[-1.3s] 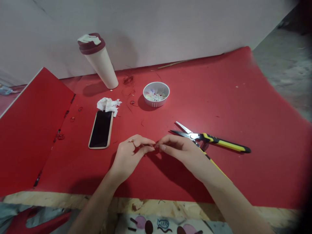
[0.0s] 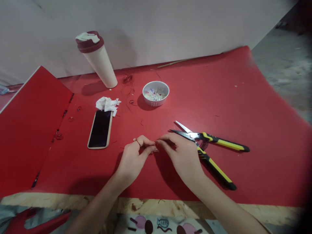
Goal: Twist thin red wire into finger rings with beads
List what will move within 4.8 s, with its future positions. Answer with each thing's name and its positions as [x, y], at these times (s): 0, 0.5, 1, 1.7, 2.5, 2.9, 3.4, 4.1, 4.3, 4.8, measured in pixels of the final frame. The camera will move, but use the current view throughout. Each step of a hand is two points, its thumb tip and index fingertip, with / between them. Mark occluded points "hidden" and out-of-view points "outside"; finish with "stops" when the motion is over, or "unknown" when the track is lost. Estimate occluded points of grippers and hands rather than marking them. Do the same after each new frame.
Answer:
left hand: [154, 146]/[154, 148] [156, 148]/[156, 148] [154, 147]/[156, 147] [153, 146]/[156, 147] [150, 143]/[153, 142] [148, 143]/[150, 142] [148, 144]/[150, 144] [148, 144]/[153, 142] [149, 146]/[152, 143] [152, 147]/[156, 142]
right hand: [160, 141]/[158, 144] [159, 141]/[156, 142] [161, 141]/[156, 143] [161, 141]/[158, 145] [159, 141]/[162, 150] [157, 144]/[155, 138] [156, 145]/[154, 151] [157, 144]/[160, 150] [156, 145]/[157, 149] [159, 158]/[160, 155]

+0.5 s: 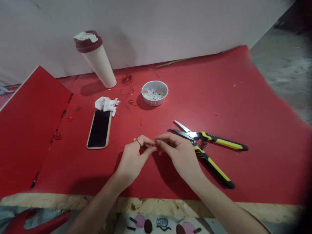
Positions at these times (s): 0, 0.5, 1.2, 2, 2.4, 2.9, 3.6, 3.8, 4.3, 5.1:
thin red wire with a pink bead: [156, 144] [155, 143] [156, 143] [154, 141] [152, 142] [152, 144] [152, 144] [152, 145] [155, 146] [159, 156]
left hand: [155, 147]/[155, 147] [153, 146]/[155, 146] [152, 146]/[155, 146] [149, 143]/[152, 142] [147, 143]/[149, 141] [147, 144]/[149, 144] [147, 143]/[152, 141] [148, 146]/[151, 143] [151, 146]/[155, 142] [166, 162]/[164, 149]
right hand: [158, 141]/[155, 142] [160, 140]/[155, 143] [160, 141]/[157, 144] [158, 140]/[161, 149] [156, 144]/[154, 138] [155, 145]/[153, 151] [156, 143]/[159, 149] [155, 144]/[156, 149] [158, 157]/[159, 154] [163, 154]/[162, 158]

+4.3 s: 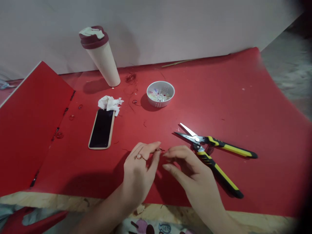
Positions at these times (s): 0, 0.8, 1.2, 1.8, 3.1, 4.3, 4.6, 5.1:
thin red wire with a pink bead: [161, 150] [166, 161] [167, 168] [169, 167] [165, 153] [164, 160] stops
left hand: [157, 150]/[161, 146] [174, 169]/[172, 154] [178, 180]/[164, 165] [174, 173]/[162, 166] [161, 145]/[153, 148] [159, 153]/[157, 169] [159, 155]/[157, 173] [159, 156]/[158, 172]
right hand: [165, 163]/[166, 159] [170, 160]/[170, 164] [170, 160]/[171, 167] [177, 159]/[171, 169] [174, 155]/[168, 157] [170, 163]/[166, 171] [172, 163]/[167, 171] [177, 161]/[167, 162]

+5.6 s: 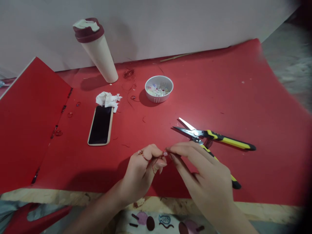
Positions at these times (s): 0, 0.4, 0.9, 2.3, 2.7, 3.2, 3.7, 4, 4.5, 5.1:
thin red wire with a pink bead: [165, 154] [165, 153] [167, 156] [168, 153] [167, 150] [167, 153] [167, 155] [167, 157] [168, 161] [171, 163]
left hand: [166, 158]/[162, 167] [162, 156]/[160, 166] [164, 156]/[161, 169] [165, 155]/[166, 161] [163, 150]/[162, 158] [165, 154]/[164, 163] [164, 153]/[165, 157] [168, 158]/[167, 167] [166, 164]/[157, 175] [170, 166]/[159, 177]
right hand: [176, 152]/[169, 153] [178, 152]/[168, 150] [178, 154]/[168, 152] [176, 152]/[173, 152] [170, 159]/[168, 152] [176, 157]/[171, 162] [174, 154]/[175, 163] [172, 168]/[177, 165] [178, 168]/[171, 172] [173, 152]/[174, 160]

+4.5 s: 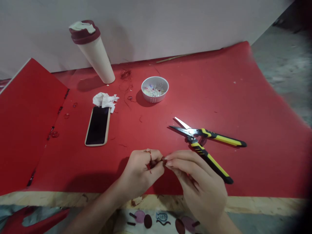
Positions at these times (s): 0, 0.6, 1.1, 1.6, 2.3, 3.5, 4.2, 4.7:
thin red wire with a pink bead: [163, 159] [166, 161] [166, 160] [164, 161] [167, 175] [167, 165] [165, 175] [162, 175]
left hand: [162, 162]/[153, 172] [166, 163]/[155, 175] [165, 163]/[162, 173] [164, 162]/[158, 176] [154, 168]/[162, 178] [168, 165]/[168, 168] [165, 177]/[162, 184] [163, 175]/[161, 181]
right hand: [173, 165]/[166, 169] [169, 150]/[169, 157] [174, 161]/[169, 162] [176, 166]/[167, 164] [172, 171]/[173, 178] [174, 162]/[173, 167] [165, 174]/[171, 178] [162, 173]/[168, 177]

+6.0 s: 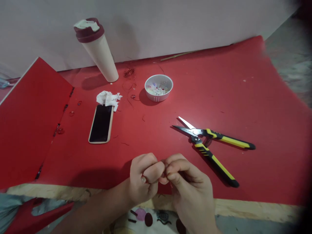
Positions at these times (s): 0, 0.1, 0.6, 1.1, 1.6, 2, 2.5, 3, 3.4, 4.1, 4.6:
thin red wire with a pink bead: [165, 172] [166, 164] [169, 162] [173, 164] [170, 160] [168, 162] [168, 155] [166, 153] [159, 145] [156, 143] [157, 154]
yellow and black scissors: [199, 135] [199, 135] [199, 135] [199, 135] [199, 135] [199, 135] [199, 135] [199, 135] [203, 138] [189, 168] [183, 173]
left hand: [169, 175]/[163, 180] [167, 164]/[163, 173] [169, 165]/[164, 175] [172, 167]/[168, 175] [168, 159]/[167, 172] [165, 160]/[162, 174] [166, 150]/[161, 164] [166, 147]/[161, 162] [159, 141]/[159, 151] [155, 142]/[157, 150] [162, 155]/[164, 164]
right hand: [165, 169]/[168, 176] [168, 163]/[169, 169] [173, 159]/[171, 165] [178, 154]/[177, 159] [173, 159]/[174, 158] [171, 159]/[171, 160] [175, 152]/[170, 161] [180, 150]/[174, 154] [198, 154]/[217, 138] [192, 188]/[185, 160] [180, 193]/[182, 162]

